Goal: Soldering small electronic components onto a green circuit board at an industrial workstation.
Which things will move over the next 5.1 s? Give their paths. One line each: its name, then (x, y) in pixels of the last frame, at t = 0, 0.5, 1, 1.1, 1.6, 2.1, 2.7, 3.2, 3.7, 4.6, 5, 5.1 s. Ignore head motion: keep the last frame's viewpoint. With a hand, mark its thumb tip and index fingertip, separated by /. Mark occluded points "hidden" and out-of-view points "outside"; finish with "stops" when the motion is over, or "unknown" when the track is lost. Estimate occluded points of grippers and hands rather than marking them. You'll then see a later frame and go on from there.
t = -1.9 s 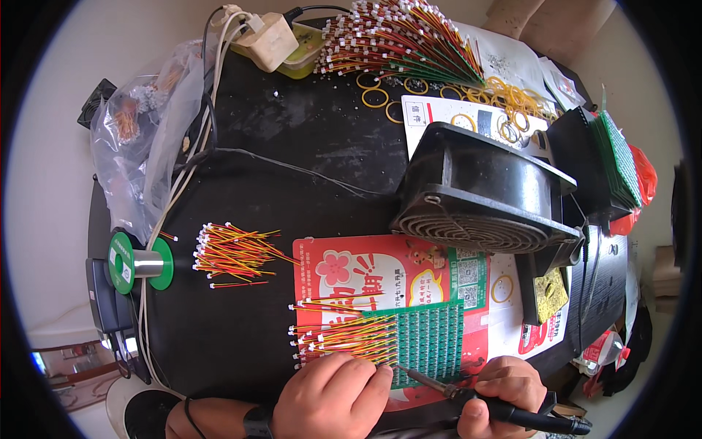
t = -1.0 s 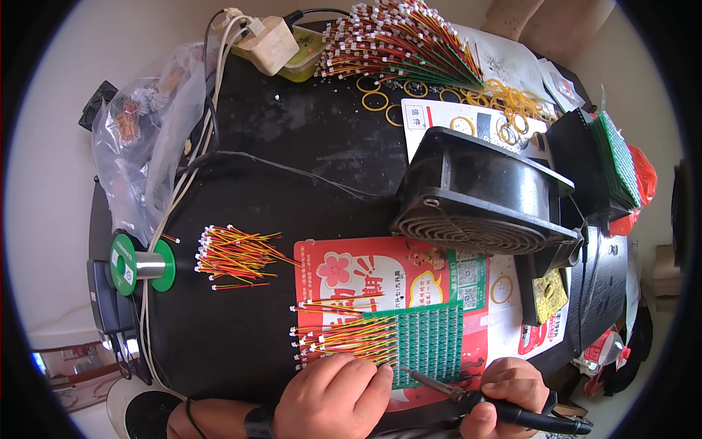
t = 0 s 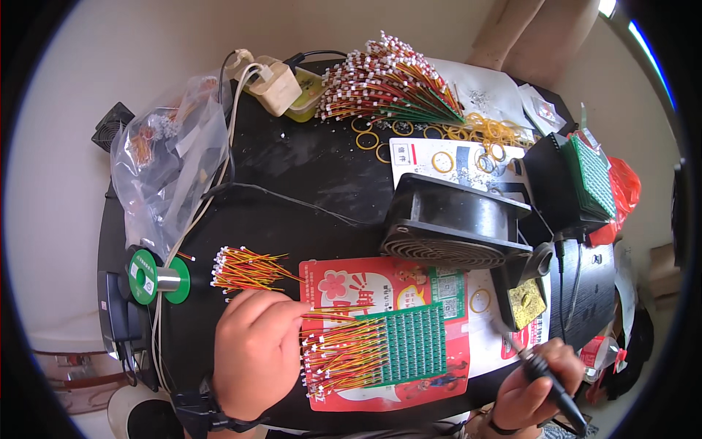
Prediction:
black soldering iron: (537, 370) (565, 325) (572, 336) (551, 378) (478, 399) (476, 401) (470, 400) (468, 399) (474, 395) (479, 396) (475, 400) (472, 401)
red and yellow wire with white connector: (325, 315) (328, 319) (362, 372) (371, 389) (376, 379) (373, 370) stops
left hand: (294, 320)/(300, 309) (294, 325)/(299, 320) (360, 371)/(360, 366) (366, 389)/(370, 382) (374, 391)/(384, 378) stops
right hand: (542, 391)/(547, 359) (554, 324)/(571, 305) (556, 354)/(590, 326) (528, 404)/(557, 349) (456, 406)/(477, 375) (448, 406)/(472, 379) (445, 404)/(466, 381) (442, 405)/(465, 381) (452, 401)/(471, 376) (459, 403)/(480, 373) (449, 404)/(471, 382) (446, 404)/(468, 382)

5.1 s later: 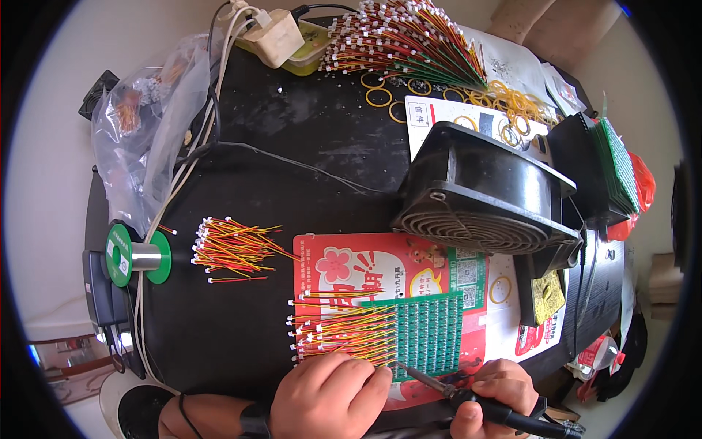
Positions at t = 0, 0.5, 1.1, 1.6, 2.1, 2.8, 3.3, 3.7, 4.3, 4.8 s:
red and yellow wire with white connector: (342, 292) (342, 292) (342, 292) (342, 292) (342, 292) (342, 292) (342, 292) (341, 289) (365, 376) (367, 373)
left hand: (375, 385)/(383, 372) (375, 387)/(382, 372) (373, 386)/(380, 370) (371, 387)/(380, 371) (371, 387)/(379, 371) (373, 384)/(382, 371) (373, 372)/(377, 364) (303, 296)/(314, 284) (358, 368)/(358, 362) (370, 384)/(375, 374)
right hand: (457, 410)/(483, 385) (457, 409)/(479, 385) (461, 408)/(484, 384) (458, 409)/(481, 386) (458, 409)/(482, 386) (463, 411)/(486, 384) (485, 408)/(503, 380) (480, 408)/(499, 380) (475, 407)/(499, 381) (470, 409)/(496, 380)

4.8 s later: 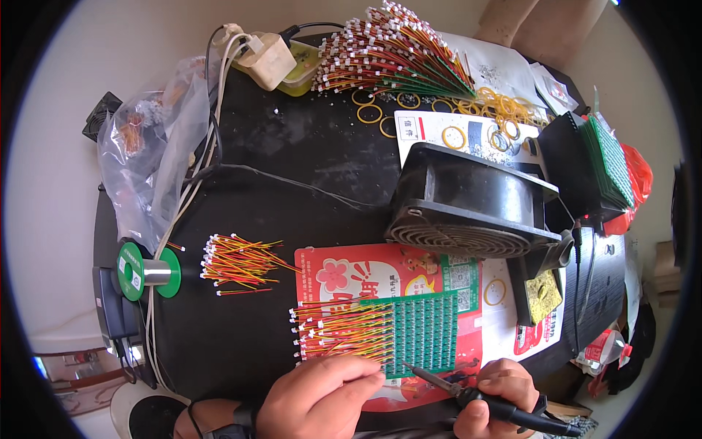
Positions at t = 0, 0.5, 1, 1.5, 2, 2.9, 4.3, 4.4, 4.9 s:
right hand: (467, 408)/(491, 380) (463, 410)/(486, 383) (460, 407)/(483, 382) (451, 409)/(475, 384) (454, 411)/(478, 386) (455, 410)/(479, 386) (464, 408)/(488, 384) stops

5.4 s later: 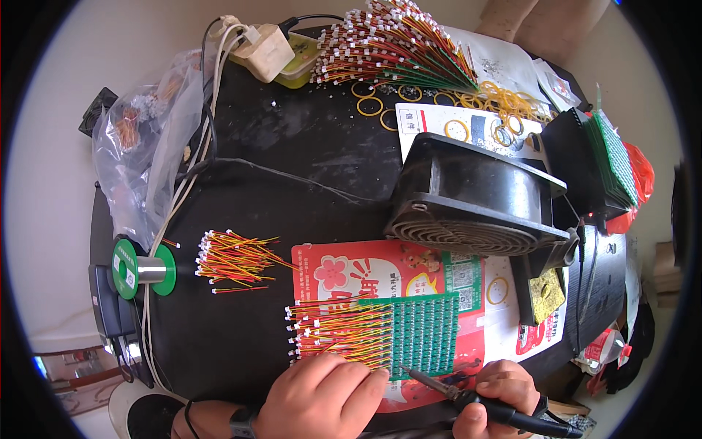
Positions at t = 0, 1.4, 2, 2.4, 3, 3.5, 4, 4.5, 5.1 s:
left hand: (370, 394)/(377, 379) (370, 389)/(378, 373) (376, 391)/(381, 377) (370, 391)/(377, 378) (373, 389)/(380, 375) (371, 389)/(376, 377) (370, 389)/(376, 376) (375, 390)/(380, 366) (295, 304)/(299, 294)
right hand: (463, 412)/(489, 384) (459, 415)/(484, 391) (460, 411)/(483, 387) (456, 411)/(479, 389) (453, 413)/(477, 389) (460, 413)/(482, 388) (463, 417)/(487, 386) (478, 412)/(499, 381) (471, 411)/(494, 381)

